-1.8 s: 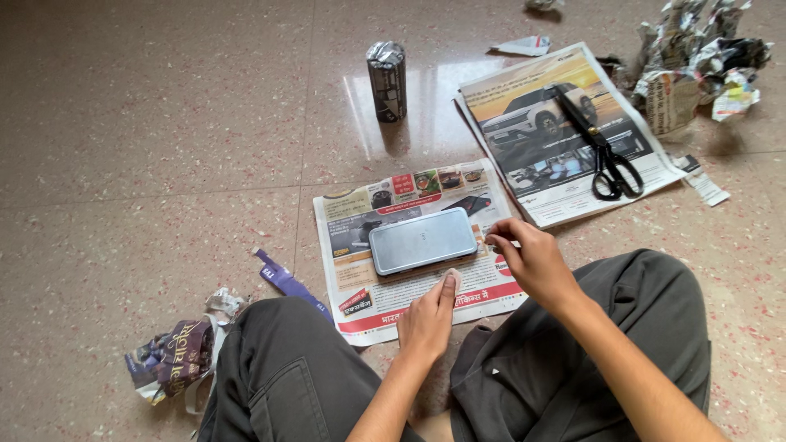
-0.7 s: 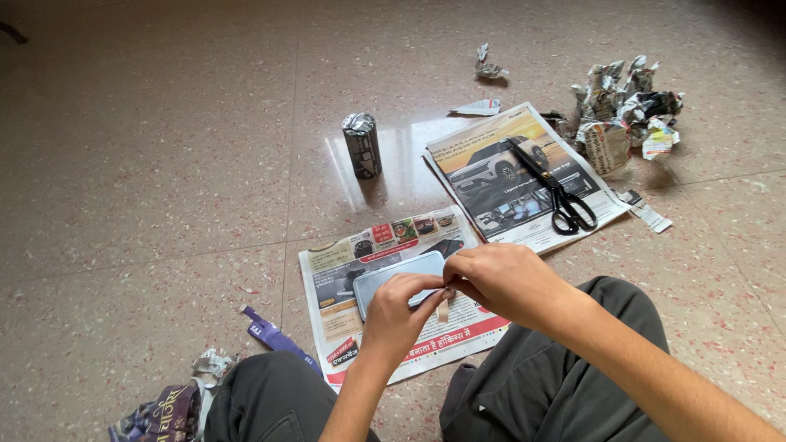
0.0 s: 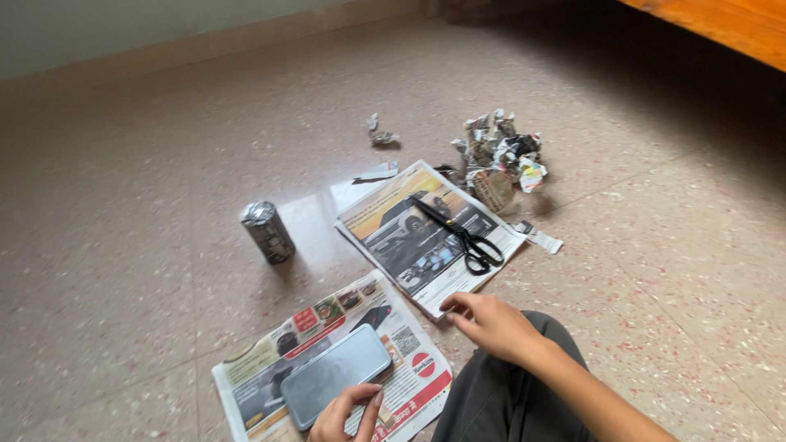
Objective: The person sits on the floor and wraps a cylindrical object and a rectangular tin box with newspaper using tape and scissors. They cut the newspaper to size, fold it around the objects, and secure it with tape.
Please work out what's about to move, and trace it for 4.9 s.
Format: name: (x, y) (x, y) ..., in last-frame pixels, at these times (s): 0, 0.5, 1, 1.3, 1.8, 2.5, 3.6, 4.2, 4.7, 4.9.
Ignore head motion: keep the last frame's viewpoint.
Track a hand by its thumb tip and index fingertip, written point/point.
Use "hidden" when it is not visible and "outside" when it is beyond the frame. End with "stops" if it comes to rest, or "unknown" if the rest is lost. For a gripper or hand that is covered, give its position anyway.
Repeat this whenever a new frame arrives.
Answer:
roll of tape: (383, 415) (376, 385) (368, 351) (363, 329) (372, 378) (417, 348) (444, 266) stops
large black scissors: (458, 232) (461, 218) (470, 233) (488, 284) (458, 338) (506, 330) (542, 286) (499, 262) (471, 268) (459, 285)
left hand: (377, 394)/(372, 386) (412, 320)/(410, 310) (405, 298)/(402, 288) (354, 308)/(351, 296) (348, 356)/(348, 338) (418, 313)/(423, 298) (422, 264)/(421, 258) (344, 389)/(342, 379) (321, 399)/(320, 388) (307, 397)/(308, 387)
right hand: (452, 316)/(448, 307) (484, 249)/(488, 245) (475, 258)/(475, 256) (515, 332)/(522, 299) (508, 376)/(507, 320) (551, 364)/(555, 326) (559, 330)/(568, 307) (509, 290)/(526, 292) (509, 305)/(512, 285) (459, 300)/(457, 288)

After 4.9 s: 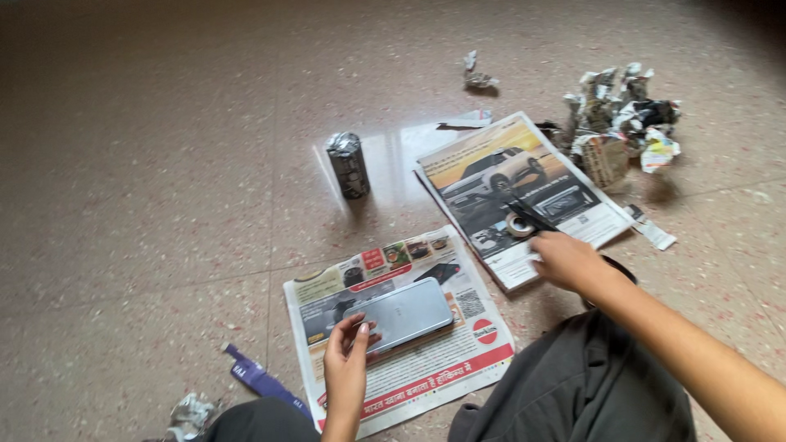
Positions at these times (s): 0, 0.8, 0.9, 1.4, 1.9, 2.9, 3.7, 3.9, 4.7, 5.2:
newspaper sheet with red and maroon ads: (400, 344) (418, 350) (414, 342) (405, 337) (408, 332) (409, 336) stops
left hand: (362, 328)/(363, 318) (421, 338)/(423, 335) (423, 339)/(423, 334) (424, 346)/(423, 337) (393, 328)/(391, 314) (396, 328)/(392, 314) (394, 333)/(387, 327) (406, 350)/(386, 323) (388, 347)/(379, 322) (395, 335)/(391, 332)
right hand: (534, 266)/(534, 253) (402, 286)/(400, 277) (409, 299)/(409, 292) (420, 329)/(415, 318) (432, 319)/(414, 305) (422, 318)/(417, 316) (427, 330)/(430, 324) (433, 325)/(427, 311) (419, 317)/(421, 318) (417, 322)/(417, 319)

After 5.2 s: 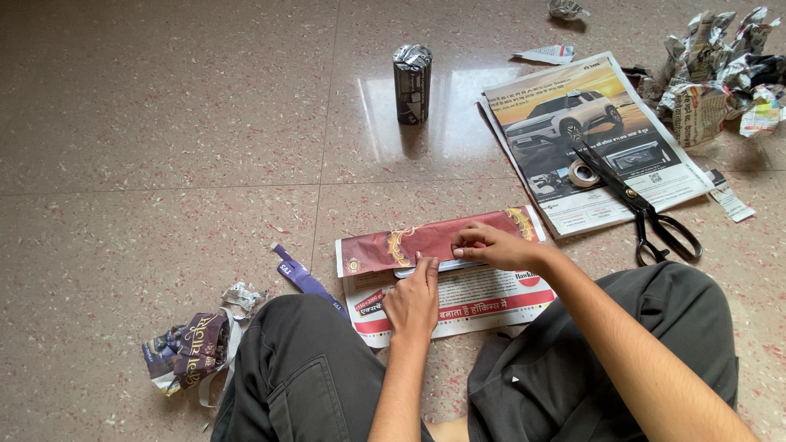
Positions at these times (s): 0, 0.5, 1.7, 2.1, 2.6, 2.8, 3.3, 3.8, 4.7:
left hand: (434, 262)/(429, 262) (432, 269)/(423, 269) (440, 263)/(419, 266) (440, 262)/(420, 263) (418, 255)/(422, 258) (415, 255)/(418, 257) (417, 265)/(389, 259) (449, 287)/(441, 248) (440, 304)/(442, 254)
right hand: (457, 255)/(456, 254) (461, 257)/(464, 254) (462, 253)/(467, 252) (462, 253)/(469, 250) (460, 252)/(471, 249) (456, 257)/(473, 250) (456, 254)/(473, 252) (458, 254)/(475, 247) (487, 271)/(460, 249)

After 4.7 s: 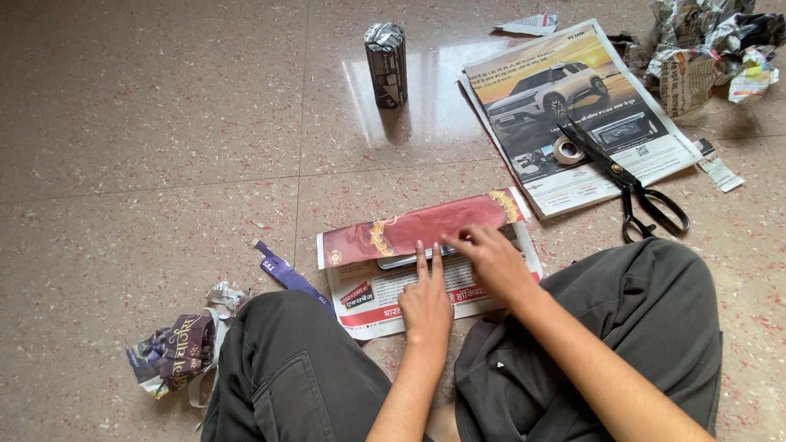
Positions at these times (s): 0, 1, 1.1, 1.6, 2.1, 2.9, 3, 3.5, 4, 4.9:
rectangular tin box: (411, 258) (411, 258) (411, 258) (403, 248) (400, 214) (416, 239) (414, 240) (423, 240) hidden hidden
newspaper sheet with red and maroon ads: (424, 260) (425, 260) (424, 262) (425, 259) (376, 201) (428, 251) (426, 251) (419, 238) (423, 218) (423, 213)
left hand: (430, 292)/(430, 241) (406, 285)/(389, 253) (413, 276)/(398, 257) (431, 286)/(432, 278) (378, 253)/(352, 269) (408, 281)/(414, 278) (410, 284)/(416, 281) (428, 283)/(426, 269) (372, 251)/(369, 245) (345, 207)/(331, 204)
right hand: (477, 256)/(448, 236) (463, 269)/(442, 229) (451, 265)/(436, 217) (444, 259)/(417, 191) (456, 244)/(430, 154) (441, 255)/(427, 191) (437, 257)/(421, 193) (483, 299)/(459, 246) (492, 219)/(491, 210) (506, 197)/(514, 196)

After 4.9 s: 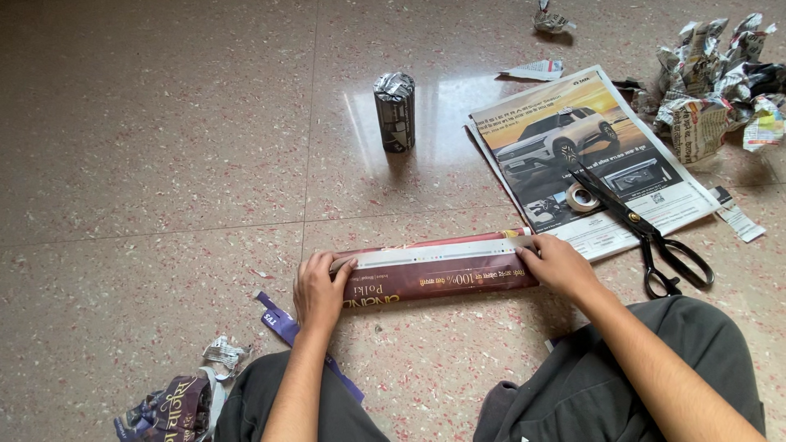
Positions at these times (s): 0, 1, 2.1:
newspaper sheet with red and maroon ads: (435, 269) (439, 267) (446, 297)
left hand: (353, 264)/(338, 259) (441, 273)/(428, 243) (440, 280)/(427, 277)
right hand: (521, 252)/(528, 249) (514, 248)/(518, 236) (468, 307)/(456, 272)

